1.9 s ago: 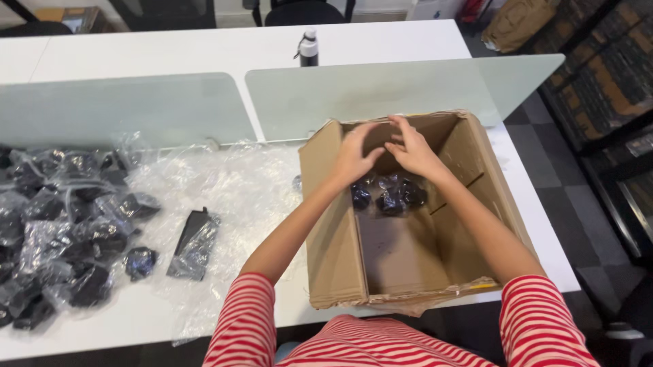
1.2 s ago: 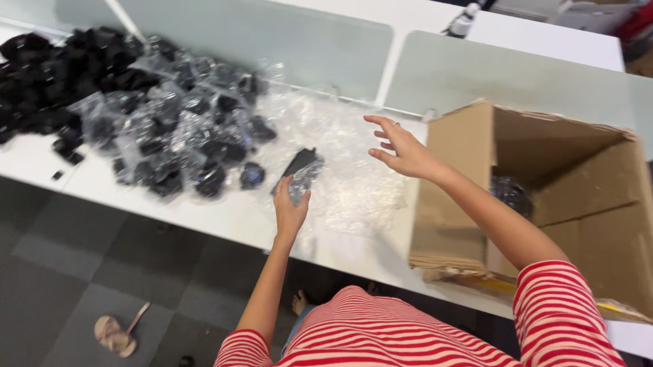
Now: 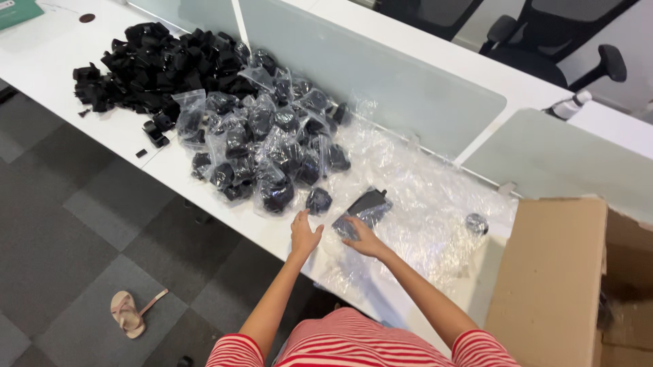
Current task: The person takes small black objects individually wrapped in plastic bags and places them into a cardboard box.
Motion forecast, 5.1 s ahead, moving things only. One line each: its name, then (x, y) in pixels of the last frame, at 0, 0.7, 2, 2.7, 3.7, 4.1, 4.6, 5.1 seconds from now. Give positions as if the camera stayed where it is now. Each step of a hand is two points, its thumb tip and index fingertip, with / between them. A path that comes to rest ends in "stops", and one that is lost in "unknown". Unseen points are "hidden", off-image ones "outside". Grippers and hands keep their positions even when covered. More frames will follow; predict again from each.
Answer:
black strap mount: (318, 201) (318, 197) (329, 216) (334, 223) (334, 221) (333, 228) (328, 215) (329, 220)
clear plastic zip bag: (317, 203) (318, 200) (330, 213) (335, 218) (336, 215) (335, 221) (332, 216) (333, 216)
left hand: (323, 226)/(307, 207) (324, 204)/(310, 175) (321, 209)/(323, 204) (323, 207)/(325, 200) (323, 204)/(325, 204) (328, 219)/(329, 221) (327, 219)/(326, 216) (324, 214)/(324, 213)
right hand: (339, 240)/(342, 214) (325, 218)/(329, 199) (340, 209)/(341, 206) (346, 211)/(345, 208) (352, 211)/(351, 209) (346, 215)/(349, 210) (330, 214)/(332, 218) (341, 217)/(342, 218)

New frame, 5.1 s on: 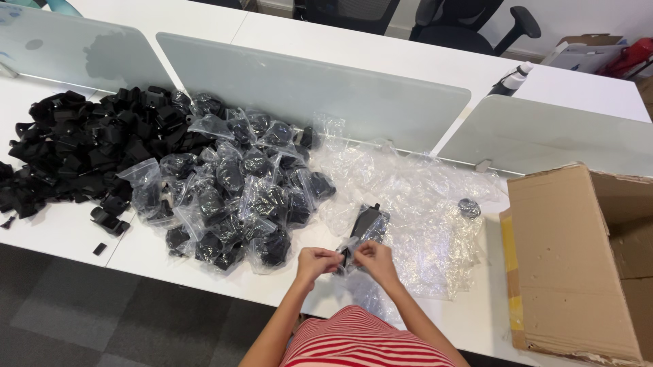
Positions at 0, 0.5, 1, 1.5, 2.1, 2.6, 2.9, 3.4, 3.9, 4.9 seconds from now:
black strap mount: (345, 259) (342, 257) (344, 260) (354, 260) (346, 255) (346, 235) (358, 225) (359, 230) (355, 230) (349, 256)
clear plastic zip bag: (348, 254) (346, 253) (347, 262) (357, 265) (352, 268) (350, 263) (371, 269) (365, 259) (355, 255) (323, 248)
left hand: (340, 258)/(339, 256) (340, 251)/(337, 249) (332, 262)/(341, 252) (348, 263)/(350, 238) (362, 273)/(374, 249) (391, 285)/(400, 268) (347, 231)/(322, 213) (329, 220)/(328, 214) (328, 215)/(324, 211) (308, 227)/(306, 228)
right hand: (357, 253)/(357, 253) (353, 258)/(366, 245) (366, 254)/(364, 251) (356, 261)/(352, 253) (353, 264)/(357, 244) (354, 251)/(349, 230) (365, 241)/(360, 210) (360, 234)/(360, 211) (356, 237)/(354, 215) (341, 266)/(350, 258)

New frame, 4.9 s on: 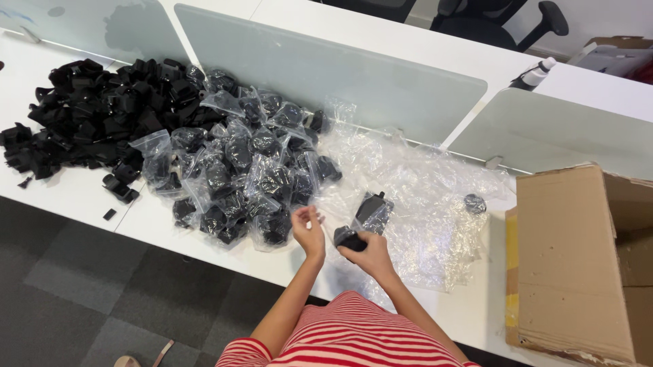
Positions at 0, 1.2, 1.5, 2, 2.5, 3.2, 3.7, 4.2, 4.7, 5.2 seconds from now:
black strap mount: (350, 240) (357, 225) (351, 225) (350, 227) (307, 175) (341, 193) (353, 210) (346, 214) (358, 218) (353, 230)
small black thumbscrew: hidden hidden hidden (370, 217) (380, 203) (364, 200) (377, 202) (371, 214) stops
left hand: (312, 209)/(310, 210) (365, 228)/(356, 209) (361, 230)/(351, 207) (357, 235)/(356, 208) (282, 170)/(294, 155) (331, 185)/(341, 186) (352, 214)/(357, 201) (354, 213)/(355, 205) (354, 217)/(355, 201) (354, 219)/(353, 203)
right hand: (342, 249)/(351, 242) (354, 238)/(359, 213) (376, 225)/(360, 216) (370, 223)/(371, 214) (382, 209)/(383, 193) (361, 205)/(363, 201) (372, 208)/(377, 197) (367, 218)/(372, 211) (362, 222)/(366, 215) (367, 222)/(368, 213)

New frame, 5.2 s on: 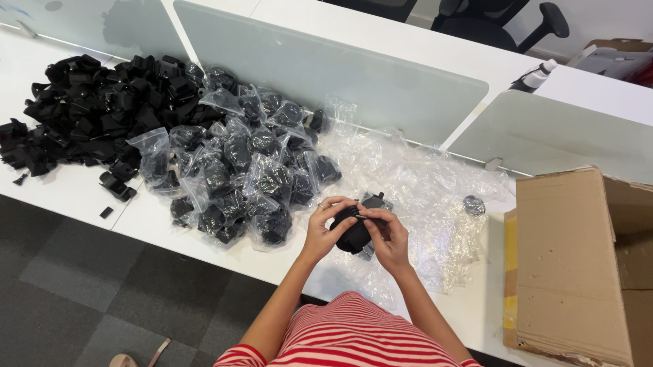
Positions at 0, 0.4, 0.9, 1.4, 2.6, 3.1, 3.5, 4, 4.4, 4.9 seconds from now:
black strap mount: (353, 230) (355, 241) (358, 241) (358, 246) (360, 256) (364, 256) (365, 258) (361, 259) stops
small black thumbscrew: (369, 219) (367, 219) (368, 221) (372, 226) (375, 234) (377, 234) (380, 237) (379, 237) (373, 236) (373, 235)
left hand: (354, 220)/(354, 204) (356, 226)/(352, 211) (362, 231)/(360, 217) (361, 233)/(361, 222) (362, 237)/(365, 229) (367, 238)/(368, 231) (368, 241)/(370, 233) (365, 239)/(367, 231) (361, 239)/(362, 233) (361, 240)/(362, 233)
right hand: (368, 222)/(369, 214) (371, 223)/(371, 211) (375, 222)/(376, 195) (379, 233)/(379, 223) (380, 241)/(381, 229) (383, 232)/(386, 230) (387, 232)/(387, 232) (378, 245)/(381, 231) (379, 245)/(382, 227) (375, 240)/(379, 231)

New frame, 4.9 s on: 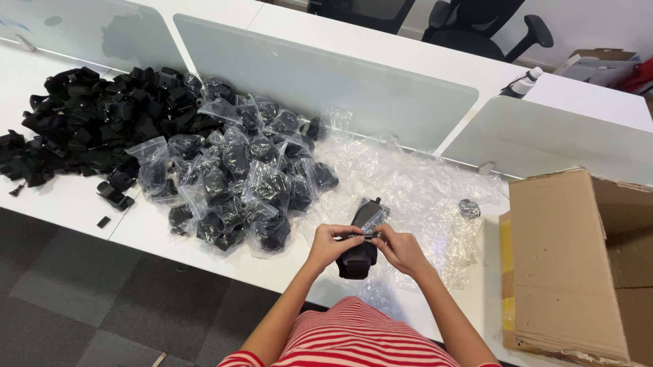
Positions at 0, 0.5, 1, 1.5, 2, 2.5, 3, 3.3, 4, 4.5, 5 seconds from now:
black strap mount: (356, 258) (356, 258) (359, 256) (357, 257) (363, 251) (359, 240) (358, 240) (356, 237) (354, 236) (361, 231) (372, 238)
left hand: (360, 240)/(361, 234) (361, 242)/(362, 236) (364, 244)/(365, 234) (364, 248)/(368, 241) (370, 243)/(373, 232) (355, 226)/(352, 217) (339, 215)/(355, 219) (343, 229)/(349, 218) (348, 221)/(355, 209) (351, 229)/(357, 231) (341, 224)/(339, 215)
right hand: (374, 240)/(377, 231) (375, 237)/(377, 238) (377, 234)/(375, 236) (377, 228)/(381, 250) (386, 223)/(362, 231) (366, 230)/(363, 223) (356, 246)/(360, 232) (356, 254)/(358, 239) (355, 250)/(357, 226) (355, 249)/(363, 219) (368, 235)/(374, 223)

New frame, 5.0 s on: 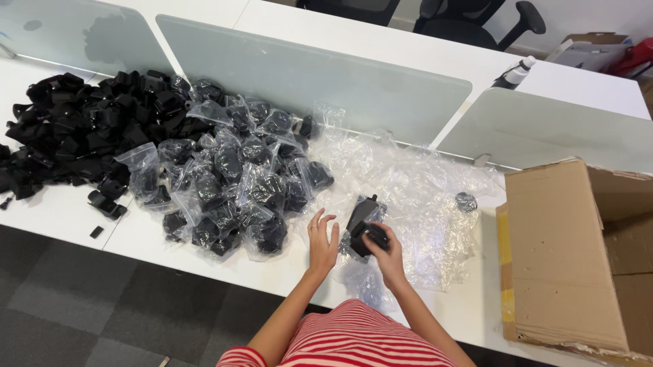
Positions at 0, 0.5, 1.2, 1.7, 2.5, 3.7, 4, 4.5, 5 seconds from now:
black strap mount: (369, 240) (388, 243) (379, 243) (373, 255) (376, 260) (379, 257) (376, 250) (374, 252) (365, 261)
clear plastic zip bag: (314, 243) (322, 244) (334, 230) (338, 219) (343, 222) (349, 219) (342, 203) (345, 205) (342, 223)
left hand: (337, 226)/(334, 217) (332, 245)/(333, 232) (334, 225)/(336, 222) (317, 209)/(316, 204) (335, 218)/(324, 197) (330, 211)/(329, 206) (324, 204)/(322, 198) (330, 207)/(322, 194) (332, 212)/(322, 198)
right hand: (365, 237)/(370, 224) (393, 238)/(395, 231) (382, 238)/(380, 227) (374, 248)/(361, 229) (373, 258)/(363, 236) (377, 253)/(369, 226) (375, 247)/(370, 211) (371, 251)/(367, 214) (362, 268)/(351, 227)

